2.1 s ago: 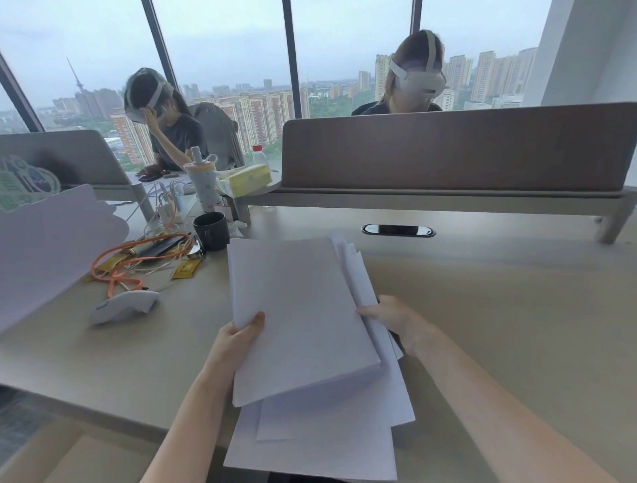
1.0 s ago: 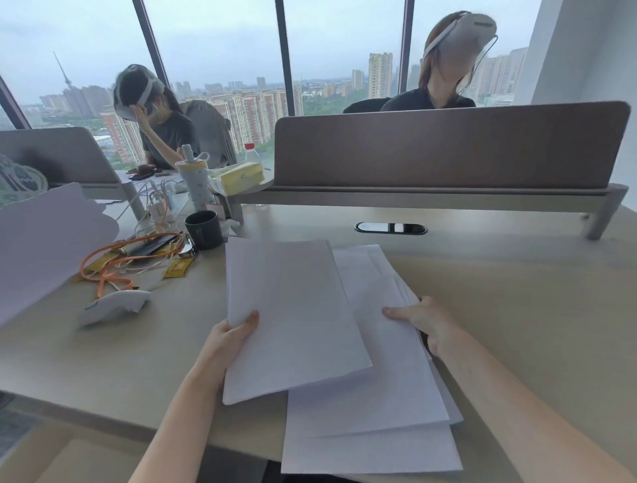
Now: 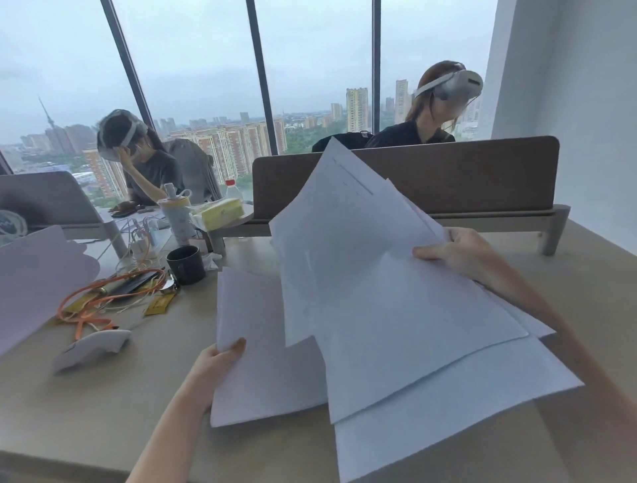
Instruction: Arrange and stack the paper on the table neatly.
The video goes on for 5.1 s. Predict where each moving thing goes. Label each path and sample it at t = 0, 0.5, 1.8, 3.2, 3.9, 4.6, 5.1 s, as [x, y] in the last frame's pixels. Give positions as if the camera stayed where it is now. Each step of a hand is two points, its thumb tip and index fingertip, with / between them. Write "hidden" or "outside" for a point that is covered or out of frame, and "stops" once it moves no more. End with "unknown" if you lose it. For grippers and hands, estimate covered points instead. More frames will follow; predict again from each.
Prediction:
stack of white paper: [363, 319] [363, 342] [348, 367] [345, 234] [354, 246] [352, 279] [350, 278]
left hand: [247, 343]/[249, 351] [282, 298]/[284, 311] [316, 345]/[319, 339] [307, 271]/[304, 258] [314, 257]/[303, 239] [314, 246]/[297, 229] [328, 290]/[320, 284]
right hand: [414, 252]/[415, 250] [395, 303]/[401, 306] [385, 339]/[403, 344] [404, 246]/[402, 228] [415, 207]/[425, 187] [421, 183]/[430, 154] [386, 276]/[385, 267]

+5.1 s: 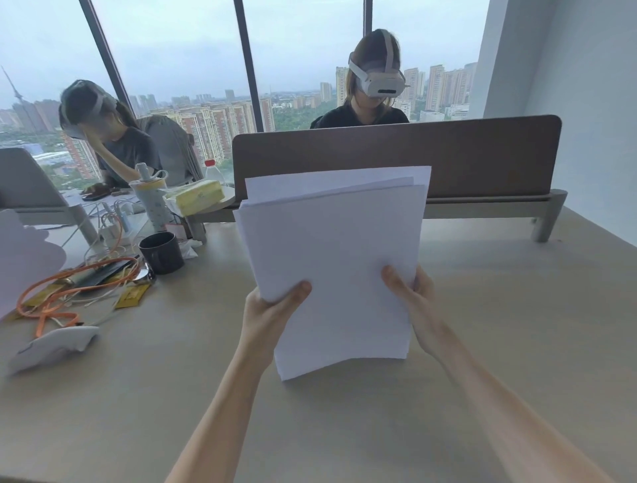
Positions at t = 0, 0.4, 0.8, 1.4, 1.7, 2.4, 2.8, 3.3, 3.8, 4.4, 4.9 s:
stack of white paper: [338, 271] [338, 275] [335, 272] [348, 312] [361, 294] [339, 309] [339, 302] [344, 294] [340, 307] [336, 299] [345, 295]
left hand: [313, 284]/[305, 277] [307, 287]/[302, 276] [316, 309]/[312, 299] [303, 299]/[322, 309] [319, 307]/[333, 302] [290, 320]/[288, 305] [279, 313]/[280, 300] [290, 301]/[286, 300] [290, 309]/[284, 297] [281, 298]/[281, 305] [309, 307]/[314, 312]
right hand: [378, 268]/[377, 258] [384, 253]/[386, 243] [380, 263]/[383, 260] [384, 295]/[386, 286] [400, 297]/[407, 286] [405, 293]/[398, 284] [408, 292]/[408, 274] [412, 278]/[409, 264] [407, 287]/[402, 274] [391, 298]/[392, 283] [391, 289]/[380, 288]

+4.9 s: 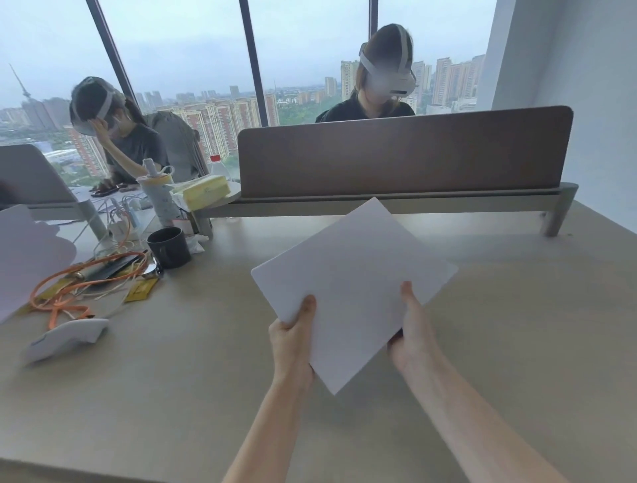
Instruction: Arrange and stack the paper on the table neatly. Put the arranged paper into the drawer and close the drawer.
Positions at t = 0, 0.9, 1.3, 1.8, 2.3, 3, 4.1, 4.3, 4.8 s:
stack of white paper: [351, 289] [357, 259] [355, 267] [352, 284] [370, 278] [334, 282] [306, 305] [258, 319] outside
left hand: [316, 301]/[320, 305] [317, 277]/[324, 278] [328, 295]/[328, 295] [320, 300]/[323, 308] [320, 287]/[331, 284] [280, 294]/[282, 290] [259, 310]/[260, 310] [194, 322]/[204, 317] outside
right hand: [398, 283]/[387, 282] [404, 243]/[400, 232] [385, 272]/[382, 265] [385, 274]/[378, 281] [397, 278]/[399, 281] [413, 262]/[410, 257] [380, 293]/[375, 284] [340, 300]/[337, 292] [184, 345]/[175, 336]

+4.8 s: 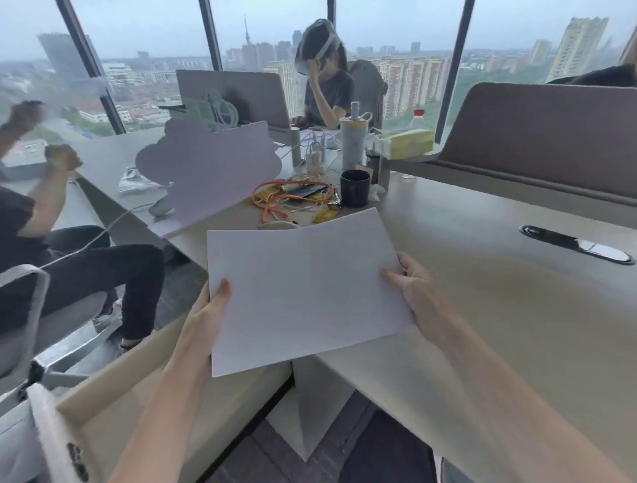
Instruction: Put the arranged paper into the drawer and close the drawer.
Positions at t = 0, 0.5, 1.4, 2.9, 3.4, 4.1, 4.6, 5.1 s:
stack of white paper: [307, 294] [105, 331] [128, 374] [122, 365] [122, 365] [122, 365] hidden hidden
beige wooden drawer: [169, 408] [169, 408] [169, 408] [174, 401] [193, 387] [239, 351] [246, 332] [247, 334]
left hand: [228, 278]/[237, 266] [68, 345]/[83, 338] [120, 403]/[119, 398] [34, 437]/[39, 435] [100, 431]/[95, 410] [206, 346]/[205, 337] [234, 324]/[230, 318] [236, 324]/[232, 318]
right hand: [381, 275]/[374, 264] [247, 292]/[241, 285] [229, 341]/[221, 341] [199, 298]/[194, 297] [242, 281]/[243, 266] [249, 274]/[249, 259] stops

